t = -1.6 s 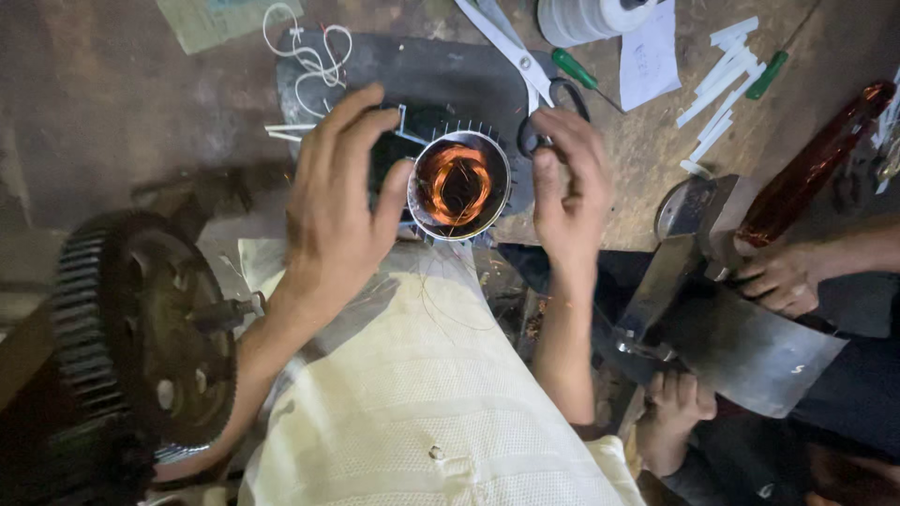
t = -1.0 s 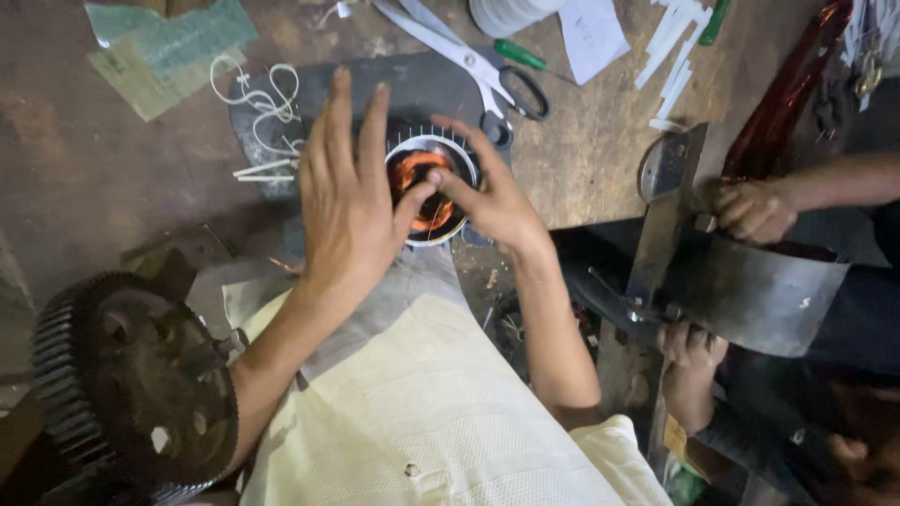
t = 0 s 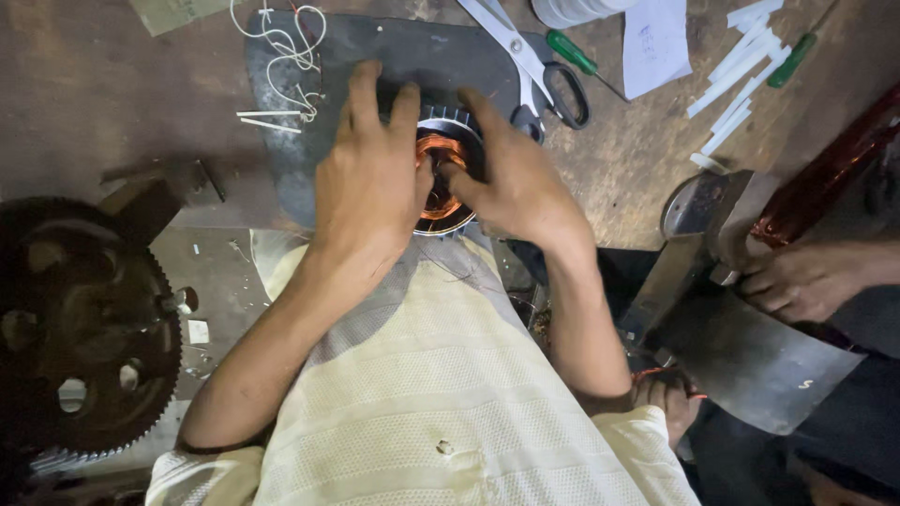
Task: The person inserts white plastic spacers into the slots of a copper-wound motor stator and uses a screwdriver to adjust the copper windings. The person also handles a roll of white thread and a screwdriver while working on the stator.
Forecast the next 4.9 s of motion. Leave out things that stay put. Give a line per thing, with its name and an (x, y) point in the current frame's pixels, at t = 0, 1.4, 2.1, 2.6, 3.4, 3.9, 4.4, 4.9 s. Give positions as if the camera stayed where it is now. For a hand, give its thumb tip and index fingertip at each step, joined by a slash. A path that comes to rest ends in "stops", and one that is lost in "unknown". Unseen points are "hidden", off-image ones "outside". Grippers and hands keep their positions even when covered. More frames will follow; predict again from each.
white insulating sleeve: (271, 125) (271, 125) (271, 125) (271, 125) (271, 125) (271, 125) (254, 127) (236, 130)
left hand: (421, 163)/(406, 81) (367, 278)/(380, 255) (434, 199)/(437, 166) (440, 204)/(427, 190) (420, 221)/(445, 180) (431, 286)/(464, 259) (296, 147)/(295, 101) (238, 146)/(213, 138)
right hand: (447, 174)/(465, 86) (414, 232)/(439, 209) (457, 304)/(463, 295) (504, 325)/(505, 308) (457, 168)/(473, 129) (531, 319)/(527, 314) (548, 136)/(550, 124) (301, 170)/(292, 146)

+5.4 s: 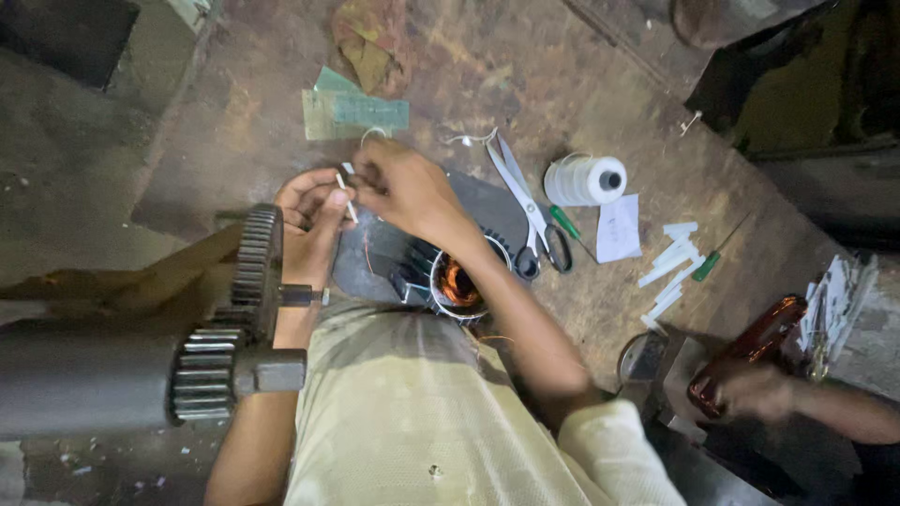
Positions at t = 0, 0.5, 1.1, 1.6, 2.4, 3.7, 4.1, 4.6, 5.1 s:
white insulating sleeve: (347, 198) (542, 211) (542, 217) (542, 198) (531, 300) (774, 254) (805, 267) (821, 292) (798, 302)
white insulating sleeve: (342, 186) (525, 206) (540, 195) (550, 199) (528, 188) stops
left hand: (343, 192)/(333, 172) (541, 208)/(555, 175) (555, 208)/(567, 185) (538, 207)/(537, 193) (495, 274)/(509, 265) (693, 208)/(699, 188) (796, 242)/(805, 222) (835, 274)/(823, 253) (817, 284)/(818, 261)
right hand: (361, 192)/(368, 174) (552, 220)/(558, 206) (557, 225)/(560, 214) (571, 205)/(575, 182) (530, 300)/(520, 291) (783, 251)/(779, 227) (823, 277)/(842, 253) (844, 304)/(860, 284) (816, 307)/(843, 296)

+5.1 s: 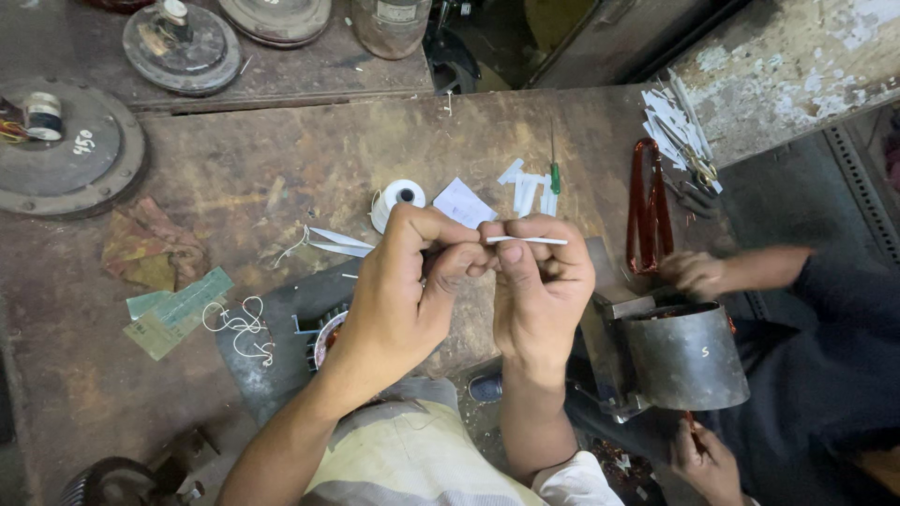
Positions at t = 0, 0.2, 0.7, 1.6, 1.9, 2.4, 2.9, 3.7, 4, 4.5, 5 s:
white insulating sleeve: (526, 240) (521, 247) (534, 250) (516, 283) (516, 284) (505, 300) (509, 304) (492, 299) (366, 340) stops
left hand: (470, 248)/(454, 236) (467, 253)/(454, 240) (459, 271)/(462, 246) (464, 306)/(482, 241) (457, 301)/(448, 276) (462, 315)/(470, 272) (444, 311)/(438, 294) (459, 311)/(456, 295) (359, 340)/(356, 330) (347, 419)/(364, 378) outside
right hand: (510, 248)/(521, 227) (505, 252)/(515, 232) (520, 256)/(522, 238) (486, 291)/(491, 270) (495, 292)/(501, 273) (494, 305)/(493, 285) (491, 316)/(496, 295) (520, 299)/(504, 283) (556, 281)/(532, 271) (463, 371)/(453, 352) (416, 373)/(409, 358)

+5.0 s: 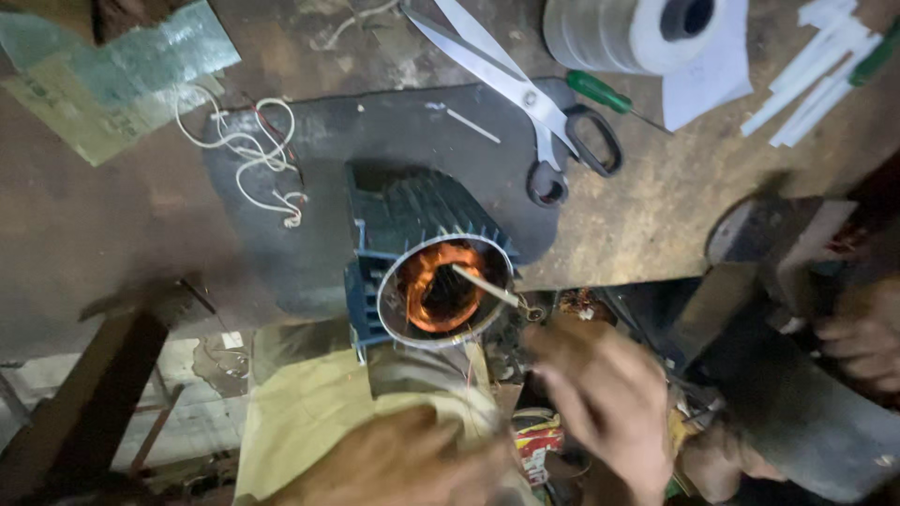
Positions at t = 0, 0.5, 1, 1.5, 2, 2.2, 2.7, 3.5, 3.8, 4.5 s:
white insulating sleeve: (485, 285) (485, 285) (485, 285) (485, 285) (485, 285) (485, 285) (485, 285) (485, 285) (485, 285) (461, 281)
left hand: (431, 471)/(452, 437) (423, 358)/(457, 322) outside (478, 382)/(507, 355) (465, 356)/(490, 329) (463, 381)/(495, 359) outside (454, 352)/(470, 326) (472, 339)/(475, 318) (476, 315)/(468, 303)
right hand: (540, 359)/(539, 331) (561, 401)/(546, 377) (561, 444)/(548, 419) (519, 377)/(491, 360) (547, 419)/(546, 389) (580, 344)/(582, 328) (500, 343)/(522, 305) (522, 313)/(521, 299) (496, 318)/(503, 312) (515, 309)/(509, 301)

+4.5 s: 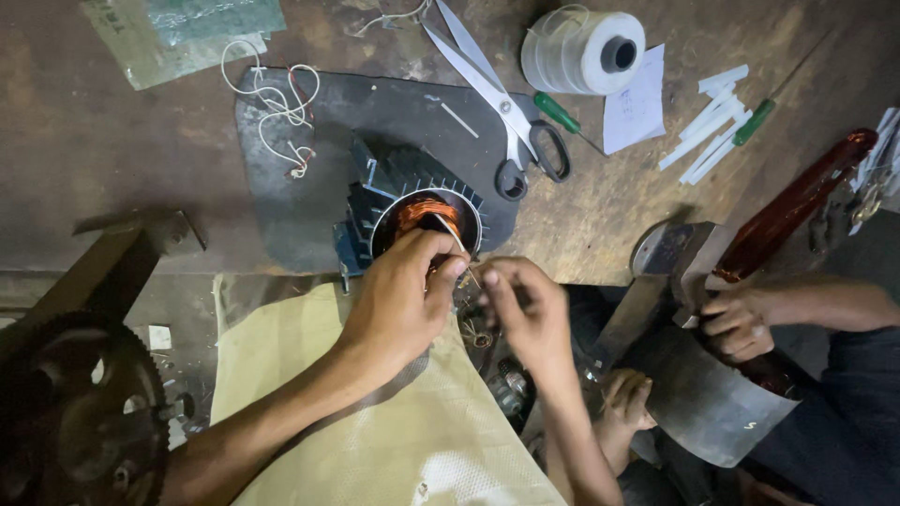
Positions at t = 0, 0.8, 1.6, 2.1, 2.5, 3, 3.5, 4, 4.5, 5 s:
right hand: (488, 275)/(483, 271) (485, 279)/(494, 261) (478, 274)/(480, 270) (507, 270)/(502, 256) (623, 281)/(638, 282) (497, 292)/(482, 268) (493, 263)/(476, 270) (487, 261)/(482, 260) (489, 288)/(489, 271) (482, 280)/(476, 263)

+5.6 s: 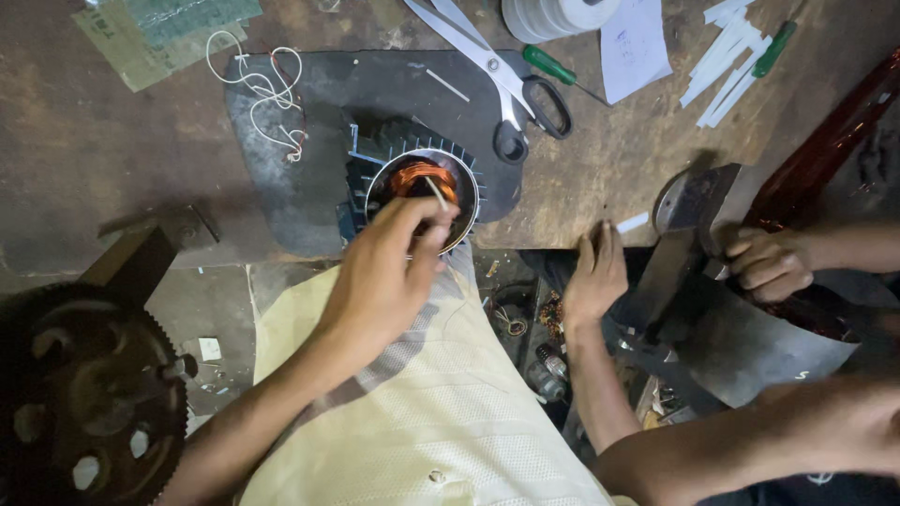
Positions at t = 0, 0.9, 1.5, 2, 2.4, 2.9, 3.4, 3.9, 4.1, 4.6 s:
white insulating sleeve: (447, 84) (447, 84) (447, 84) (447, 84) (447, 84) (398, 102) (474, 181) (483, 222) hidden (619, 142)
left hand: (440, 228)/(444, 210) (402, 328)/(438, 306) (372, 364)/(347, 316) (391, 282)/(357, 245) (358, 285)/(364, 241) (405, 348)/(400, 334) (313, 244)/(345, 205) (320, 242)/(306, 196) (437, 216)/(443, 198) (452, 143)/(467, 113)
right hand: (589, 241)/(603, 230) (613, 202)/(608, 189) (461, 108)/(470, 97) (458, 108)/(461, 90) (442, 88)/(447, 62) (428, 109)/(434, 93) (515, 159)/(497, 141) (487, 181)/(481, 162) (723, 159)/(690, 146) (575, 107)/(578, 82)

